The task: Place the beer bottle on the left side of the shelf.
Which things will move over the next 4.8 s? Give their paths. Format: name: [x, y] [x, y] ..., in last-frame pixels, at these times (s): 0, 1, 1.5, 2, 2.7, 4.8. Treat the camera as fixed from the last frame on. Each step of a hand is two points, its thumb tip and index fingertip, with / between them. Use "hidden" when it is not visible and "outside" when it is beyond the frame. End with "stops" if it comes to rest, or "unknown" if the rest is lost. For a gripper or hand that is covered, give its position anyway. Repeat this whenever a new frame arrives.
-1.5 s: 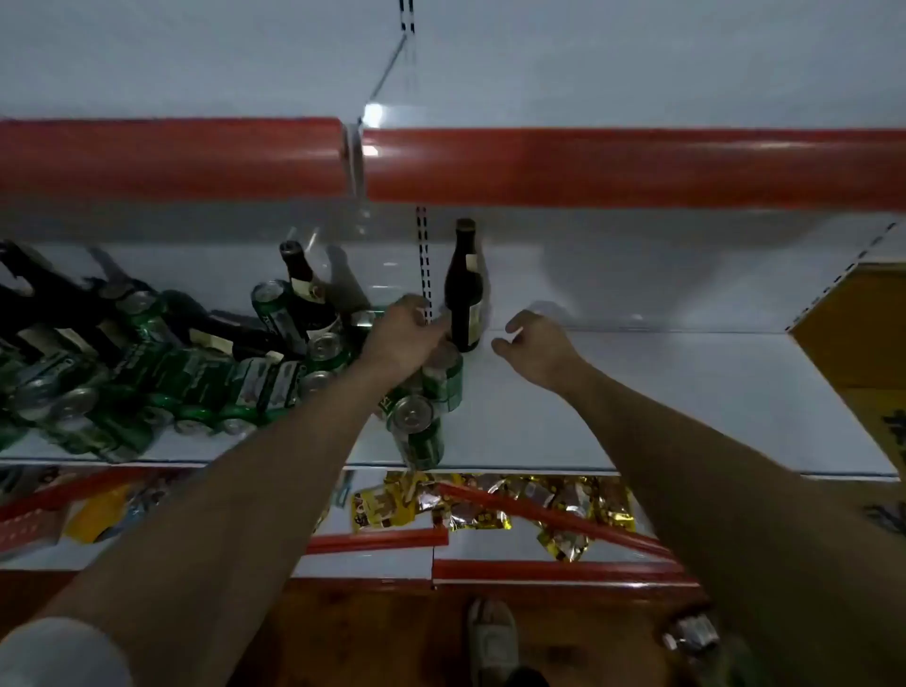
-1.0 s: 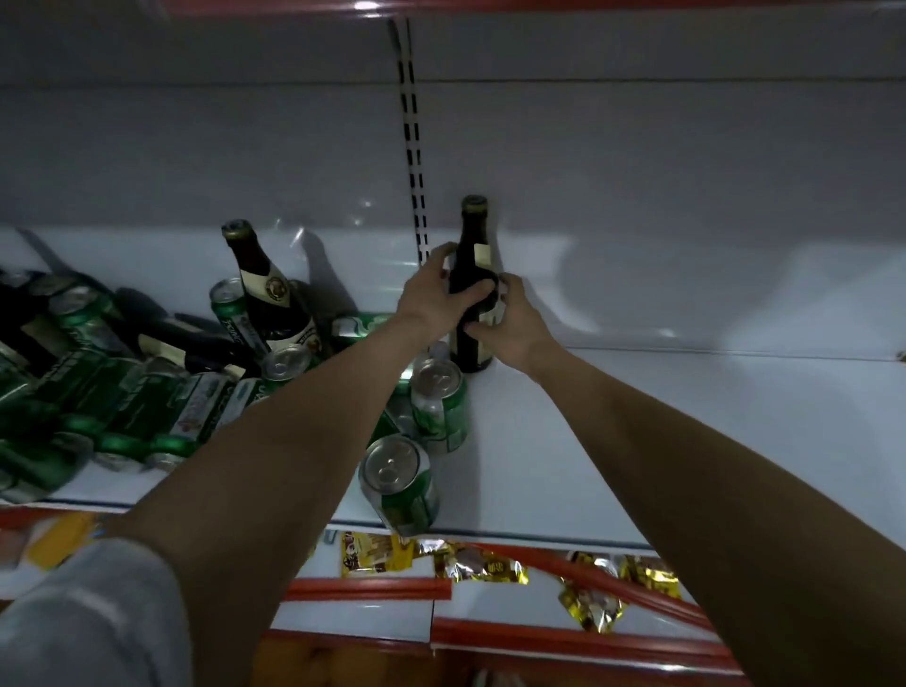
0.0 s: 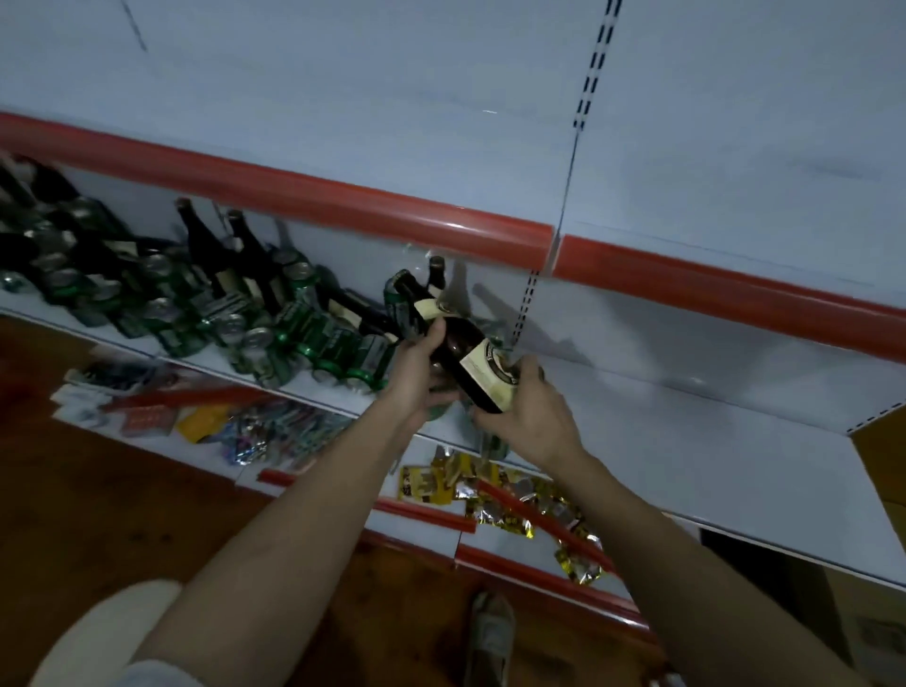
brown beer bottle with cream label: [462, 351] [7, 338] outside outside outside outside
left hand: [443, 322]/[456, 338] outside outside outside outside unknown
right hand: [470, 410]/[510, 377] outside/[57, 337] outside outside outside outside

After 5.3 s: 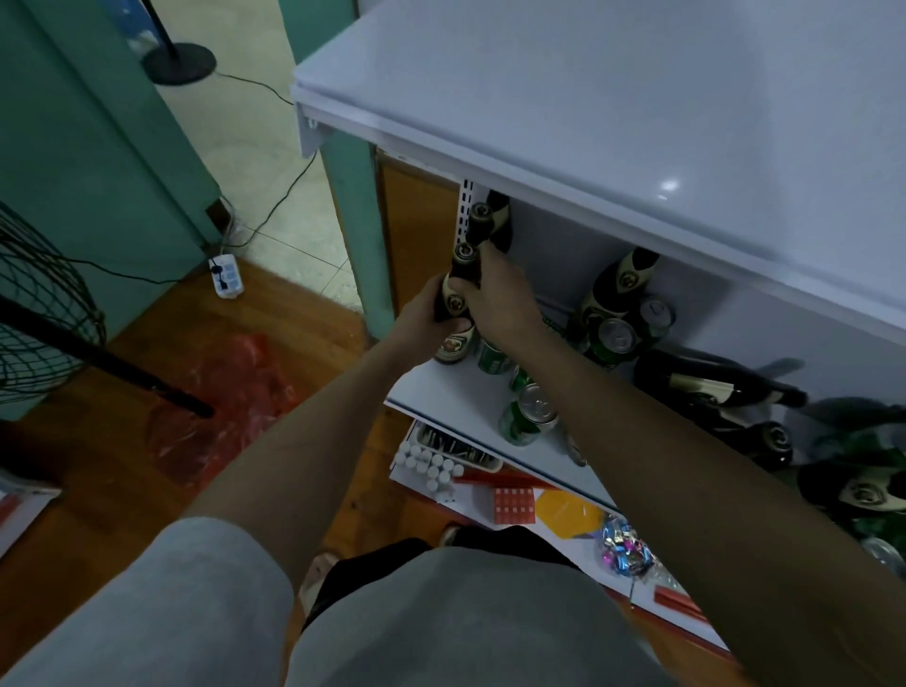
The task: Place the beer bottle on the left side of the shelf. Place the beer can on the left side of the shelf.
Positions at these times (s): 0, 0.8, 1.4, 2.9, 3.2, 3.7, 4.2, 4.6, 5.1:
right hand: [454, 280]/[469, 261] [513, 365]/[547, 395] [661, 542]/[676, 564] [617, 517]/[606, 504] [644, 527]/[609, 506] [642, 519]/[605, 497] [649, 523]/[609, 494] [612, 521]/[603, 504] [558, 422]/[562, 388]

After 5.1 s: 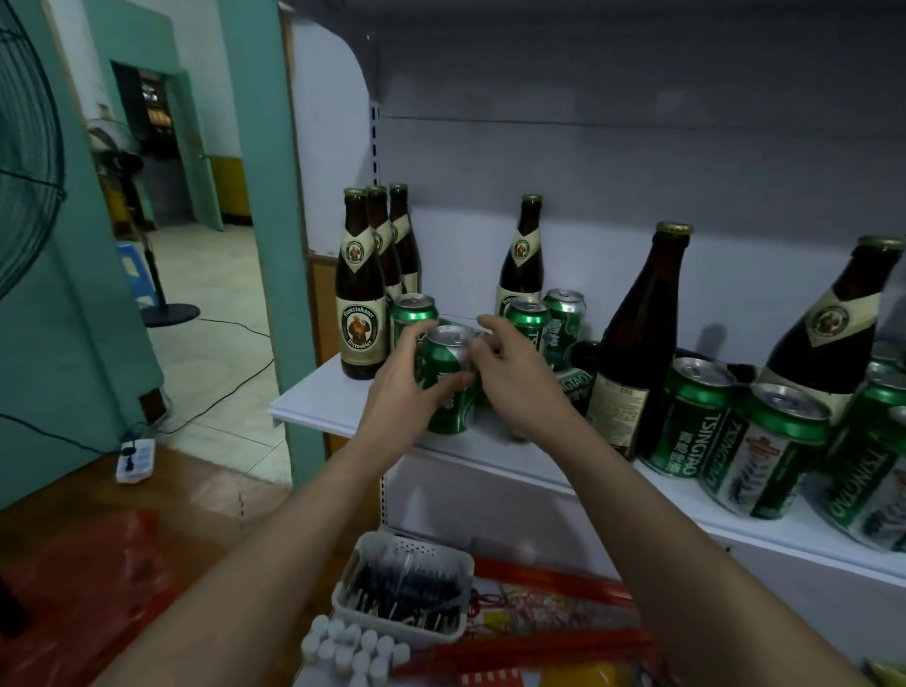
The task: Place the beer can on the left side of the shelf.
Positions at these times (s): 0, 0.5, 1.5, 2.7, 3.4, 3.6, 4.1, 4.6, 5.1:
green Snow beer can: [447, 380] [368, 370] [348, 365] [344, 366] [330, 324] stops
green Tsingtao beer can: [412, 320] [412, 320] [413, 317] [399, 372] [373, 368] stops
green Tsingtao beer can: [485, 370] [485, 370] [485, 370] [485, 370] [485, 370] [480, 371] [471, 359] [490, 289] [472, 339]
left hand: [473, 371]/[441, 322] [380, 360]/[358, 321] [437, 337]/[403, 302] [356, 374]/[356, 314] [439, 328]/[460, 301] [465, 371]/[449, 328] [460, 356]/[456, 341] [483, 250]/[466, 241] [489, 305]/[486, 260]
right hand: [471, 333]/[472, 313] [382, 348]/[382, 322] [401, 311]/[419, 292] [396, 344]/[410, 324] [443, 298]/[455, 293] [483, 343]/[493, 329] [493, 375]/[492, 348] [494, 317]/[517, 277] [461, 347]/[485, 288]

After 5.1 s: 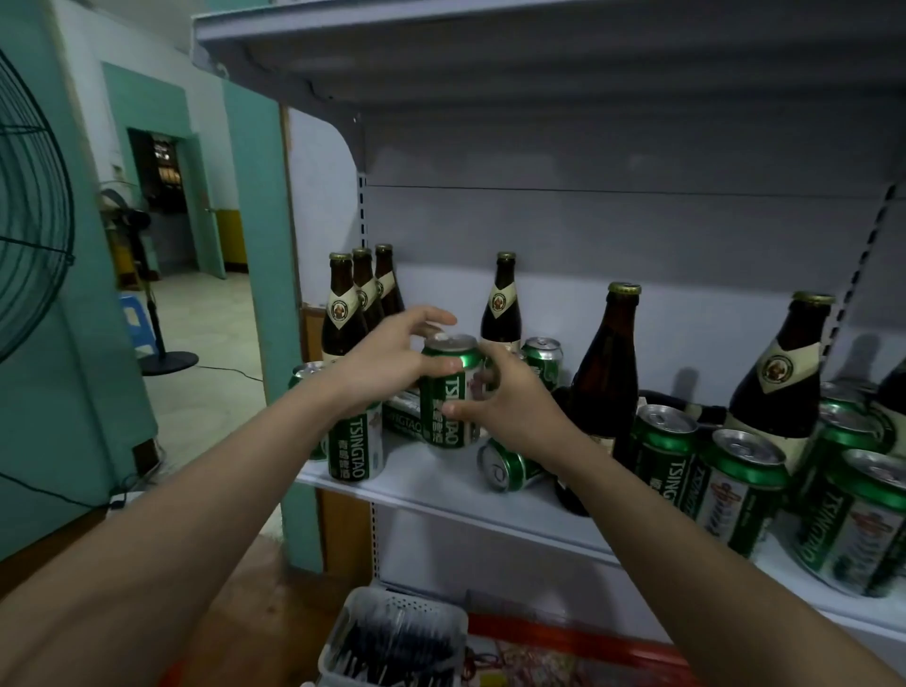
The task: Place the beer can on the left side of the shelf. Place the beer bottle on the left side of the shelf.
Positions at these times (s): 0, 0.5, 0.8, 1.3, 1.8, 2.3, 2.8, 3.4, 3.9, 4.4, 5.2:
green Tsingtao beer can: [450, 391] [433, 443] [417, 391] stops
green Tsingtao beer can: [403, 418] [403, 418] [403, 418] [403, 418] [409, 359] [439, 283] [469, 271] [479, 460] [442, 455] [439, 443] [440, 438]
left hand: [461, 361]/[459, 319] [443, 418]/[457, 383] [439, 370]/[439, 339] [399, 369]/[394, 380] [407, 370]/[404, 377] [437, 262]/[417, 258] [474, 251]/[462, 251] [492, 431]/[486, 390] [462, 435]/[453, 391] [448, 420]/[446, 387] [629, 375]/[603, 337]
right hand: [437, 401]/[458, 345] [425, 456]/[453, 412] [460, 411]/[455, 400] [424, 385]/[432, 385] [449, 396]/[447, 405] [455, 321]/[461, 316] [474, 313]/[479, 295] [454, 468]/[475, 406] [429, 469]/[454, 427] [439, 441]/[458, 404] [624, 320]/[618, 298]

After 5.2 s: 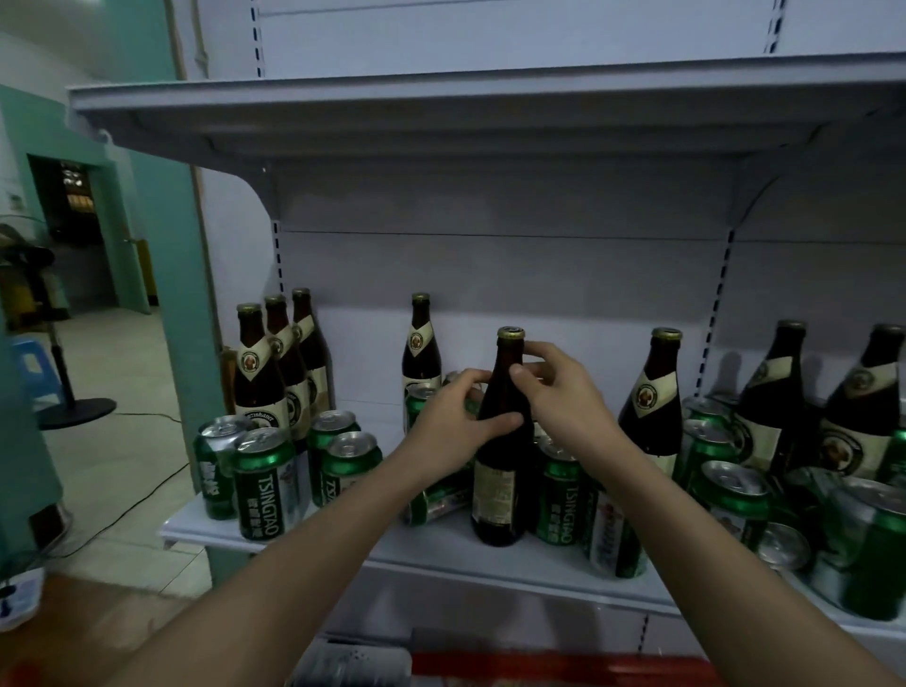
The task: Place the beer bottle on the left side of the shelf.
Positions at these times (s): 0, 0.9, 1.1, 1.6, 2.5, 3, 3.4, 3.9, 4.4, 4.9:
brown beer bottle with cream label: [503, 439] [478, 422] [467, 371] [426, 343] [366, 349] [358, 377] [355, 370] [345, 368] [343, 354] [343, 354]
green Tsingtao beer can: [439, 500] [439, 500] [439, 500] [439, 500] [466, 518] [453, 472] [450, 467] [447, 468] [437, 475] [437, 475]
left hand: [520, 412]/[501, 376] [487, 375]/[469, 346] [458, 316]/[448, 298] [435, 272]/[409, 254] [376, 319]/[350, 286] [368, 351]/[347, 327] [365, 343]/[341, 322] [355, 341]/[329, 317] [398, 350]/[390, 333] [424, 348]/[401, 327]
right hand: [515, 361]/[510, 340] [505, 339]/[494, 345] [489, 359]/[470, 367] [410, 364]/[430, 351] [413, 468]/[453, 514] [409, 426]/[426, 467] [410, 426]/[423, 466] [408, 428]/[425, 466] [418, 397]/[424, 423] [435, 363]/[433, 364]

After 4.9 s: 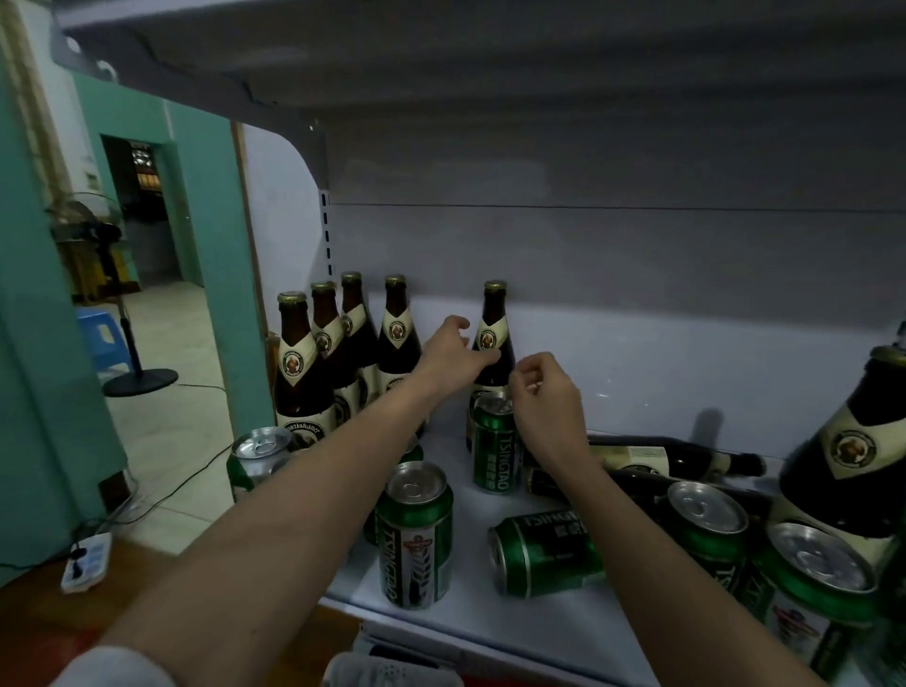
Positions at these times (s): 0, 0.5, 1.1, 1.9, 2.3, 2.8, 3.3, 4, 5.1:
green Tsingtao beer can: [546, 552] [561, 607] [560, 547] [567, 544] stops
brown beer bottle with cream label: [491, 354] [491, 354] [491, 354] [491, 354] [491, 354] [493, 359] [484, 344] [419, 283] [377, 380]
left hand: [500, 351]/[469, 322] [592, 524]/[595, 490] [595, 557]/[557, 494] [612, 483]/[590, 428] [511, 343]/[496, 330] [510, 327]/[488, 308] [500, 314]/[485, 306] [435, 216]/[410, 193] [392, 341]/[371, 328]
right hand: [516, 372]/[512, 373] [540, 634]/[497, 536] [551, 618]/[549, 515] [590, 506]/[592, 449] [539, 364]/[539, 358] [493, 365]/[508, 354] [487, 347]/[496, 330] [412, 293]/[435, 263] [375, 395]/[386, 377]

